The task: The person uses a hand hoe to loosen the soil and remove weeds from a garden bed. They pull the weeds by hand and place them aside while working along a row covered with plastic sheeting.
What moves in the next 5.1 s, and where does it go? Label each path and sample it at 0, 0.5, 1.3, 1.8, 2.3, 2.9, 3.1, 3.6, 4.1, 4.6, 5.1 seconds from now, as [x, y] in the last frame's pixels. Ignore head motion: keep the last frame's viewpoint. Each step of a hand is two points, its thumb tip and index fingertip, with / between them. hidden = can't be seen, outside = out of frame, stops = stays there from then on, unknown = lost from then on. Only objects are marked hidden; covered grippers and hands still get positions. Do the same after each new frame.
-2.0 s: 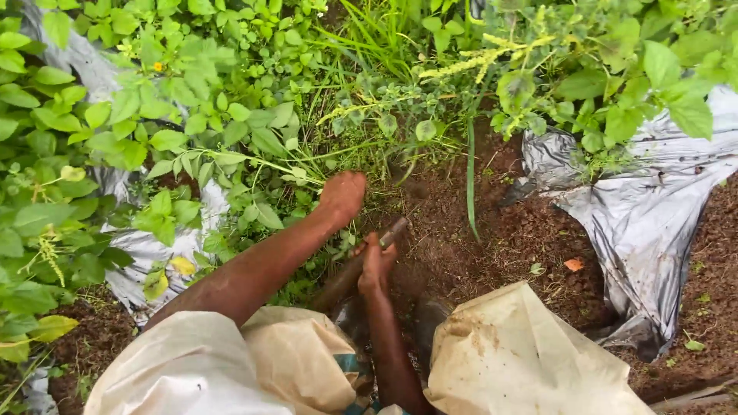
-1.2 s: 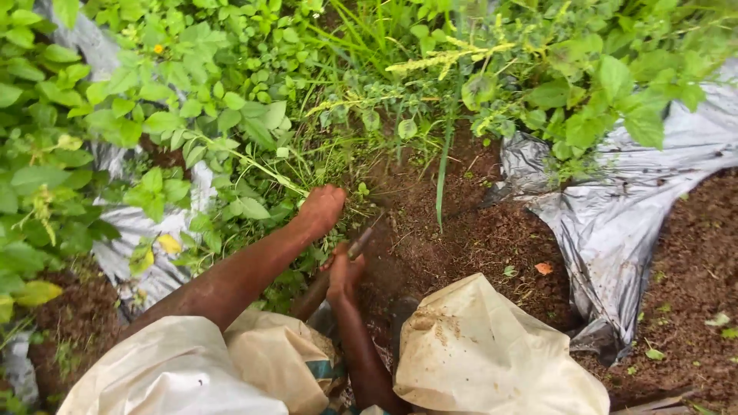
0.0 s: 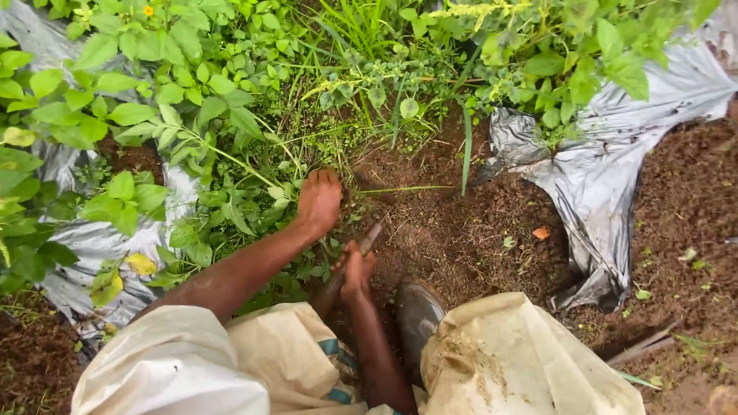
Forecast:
wooden-handled hand hoe: [367, 242] [360, 239] [357, 236] [359, 230] [367, 239] [341, 260] [362, 250] [364, 246] [361, 248] [356, 255] [350, 255]
bunch of leafy green weeds: [240, 173] [225, 175] [227, 180] [223, 177] [221, 181] [223, 186] [227, 188] [234, 185] stops
left hand: [329, 192]/[327, 174] [310, 200]/[310, 202] [306, 203]/[314, 208] [301, 200]/[307, 210] [297, 202]/[301, 213] [292, 217]/[295, 224] [292, 226]/[294, 229] [341, 194]/[338, 179] [332, 204]/[328, 198] [322, 212]/[323, 213] [309, 208]/[308, 218]
right hand: [348, 245]/[346, 249] [338, 243]/[342, 243] [338, 242]/[340, 245] [340, 234]/[342, 238] [349, 235]/[348, 239] [319, 265]/[318, 268] [344, 245]/[347, 249] [346, 247]/[349, 251] [341, 248]/[342, 251] [334, 255]/[339, 258] [326, 253]/[330, 255]

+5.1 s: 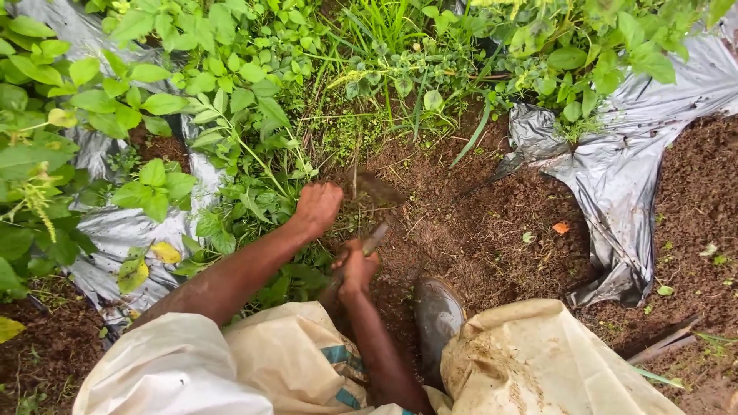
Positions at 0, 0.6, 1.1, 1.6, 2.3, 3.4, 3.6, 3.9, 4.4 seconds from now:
wooden-handled hand hoe: [370, 244] [392, 244] [427, 254] [406, 260] [391, 246] [387, 224] [389, 213] stops
left hand: [328, 199]/[327, 210] [342, 194]/[348, 189] [398, 218]/[402, 198] [373, 210]/[374, 208] [339, 235]/[340, 227] [334, 200]/[329, 205] [332, 202]/[331, 203] [337, 210]/[340, 211] [343, 220]/[344, 222]
right hand: [347, 242]/[350, 244] [372, 235]/[374, 238] [411, 245]/[412, 250] [385, 254]/[387, 259] [380, 236]/[374, 239] [370, 224]/[370, 233] [372, 204]/[369, 212] [375, 215]/[373, 224] [377, 216]/[373, 221]

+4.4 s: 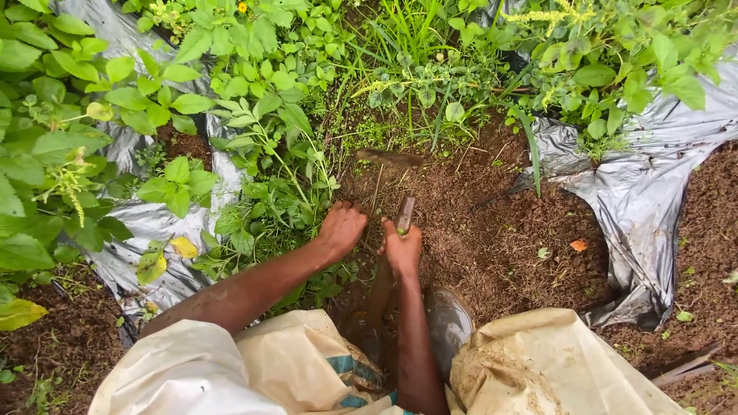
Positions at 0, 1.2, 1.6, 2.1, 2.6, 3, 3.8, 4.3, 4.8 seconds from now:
wooden-handled hand hoe: [404, 224] [378, 223] [361, 235] [386, 240] [387, 261] [382, 277] [406, 256] [408, 263] [416, 254]
bunch of leafy green weeds: [279, 176] [270, 194] [258, 212] [270, 223] [268, 223] [264, 229] stops
left hand: [353, 226]/[355, 228] [305, 241]/[307, 238] [299, 262]/[301, 267] [323, 256]/[326, 258] [333, 266]/[338, 262] [311, 278]/[323, 238] [335, 304]/[334, 275] [341, 286]/[352, 253] [345, 267]/[352, 231]
right hand: [387, 224]/[384, 229] [364, 226]/[366, 233] [344, 234]/[346, 237] [373, 241]/[375, 249] [375, 264]/[374, 272] [372, 284]/[373, 286] [392, 260]/[392, 262] [397, 268]/[394, 273] [407, 256]/[402, 262]

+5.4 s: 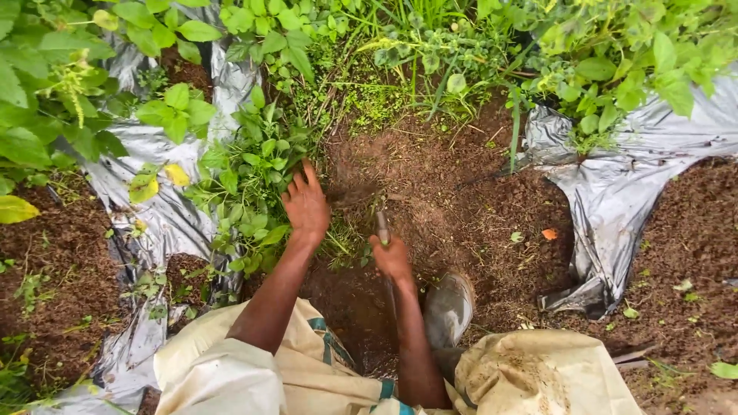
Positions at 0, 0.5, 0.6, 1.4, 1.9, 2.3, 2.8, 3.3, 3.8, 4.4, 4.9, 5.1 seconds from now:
wooden-handled hand hoe: [383, 233] [357, 199] [363, 195] [340, 183] [340, 208] [340, 234] [349, 245] [371, 170] [361, 177] [350, 180] [341, 192] [341, 171]
bunch of leafy green weeds: [256, 175] [250, 184] [253, 186] [223, 176] [223, 176] [223, 176] [223, 176] [223, 176] [223, 176] [223, 176] [218, 191] [223, 198]
bunch of dry stems: hidden hidden hidden [286, 116] [286, 116] [286, 116] [307, 149] [317, 195] [302, 182] [316, 197] hidden hidden
left hand: [319, 199]/[302, 162] [301, 221]/[285, 192] [300, 224]/[287, 198] [268, 190]/[268, 172] [292, 194]/[294, 174] [343, 152]/[305, 128] [300, 181]/[292, 156] [303, 217]/[307, 222] [320, 198]/[322, 184] [320, 230]/[323, 228] [274, 189]/[260, 145] [275, 173]/[251, 149]
right hand: [372, 238]/[372, 244] [346, 205]/[346, 212] [351, 198]/[350, 204] [330, 188]/[329, 197] [330, 218]/[333, 226] [330, 241]/[332, 247] [339, 252]/[340, 255] [357, 164]/[358, 171] [349, 178]/[350, 186] [339, 183]/[337, 189] [331, 202]/[332, 207] [326, 173]/[326, 179]

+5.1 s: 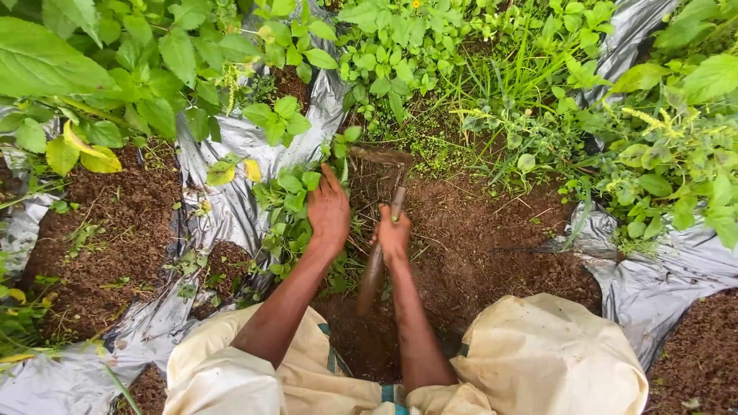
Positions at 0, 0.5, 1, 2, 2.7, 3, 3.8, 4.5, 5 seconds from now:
wooden-handled hand hoe: [395, 210] [385, 217] [380, 223] [382, 223] [390, 217] [392, 218] [372, 222] [378, 224] [403, 221]
bunch of leafy green weeds: [296, 207] [296, 216] [294, 216] [295, 220] stops
left hand: [336, 195]/[324, 169] [327, 206]/[329, 202] [326, 217]/[328, 215] [327, 222]/[330, 221] [326, 225]/[330, 215] [326, 224]/[329, 216] [327, 225]/[330, 220] stops
right hand: [382, 207]/[379, 213] [371, 216]/[369, 223] [369, 226]/[367, 234] [370, 227]/[369, 233] [379, 213]/[374, 218] [379, 217]/[378, 222] [366, 224]/[366, 224] [367, 232]/[366, 236] [388, 216]/[385, 217]

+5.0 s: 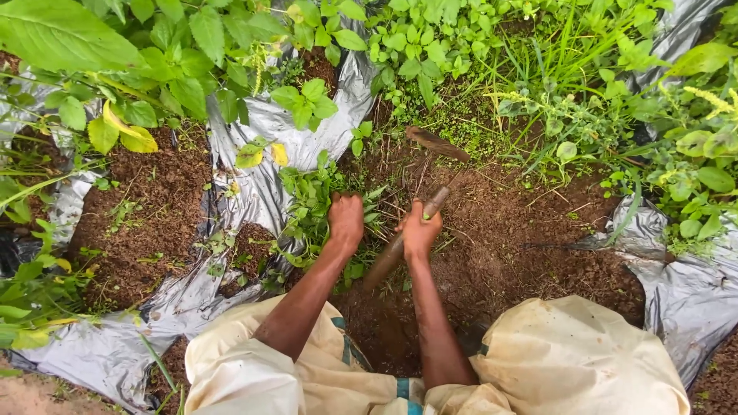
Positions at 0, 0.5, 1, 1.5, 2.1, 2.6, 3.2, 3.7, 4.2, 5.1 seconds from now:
wooden-handled hand hoe: [429, 210] [404, 212] [424, 214] [396, 222] [446, 215] [413, 205] [403, 196] [411, 227] [417, 233] [438, 242]
bunch of leafy green weeds: [318, 207] [319, 206] [321, 208] [324, 213] [330, 239] [346, 242] [346, 242] [346, 242] [346, 242] [335, 242]
left hand: [348, 215]/[352, 210] [348, 217]/[353, 210] [348, 220]/[354, 212] [361, 227]/[363, 221] [371, 262]/[366, 253] [352, 227]/[350, 213] [344, 218]/[349, 205] [339, 217]/[346, 203] [351, 216]/[355, 198] [412, 233]/[393, 221]
right hand: [414, 204]/[410, 205] [390, 218]/[389, 222] [411, 210]/[407, 216] [386, 233]/[385, 235] [430, 216]/[429, 217] [403, 209]/[399, 215] [387, 200]/[390, 206] [397, 232]/[398, 242] [404, 237]/[403, 245] [424, 240]/[421, 245]

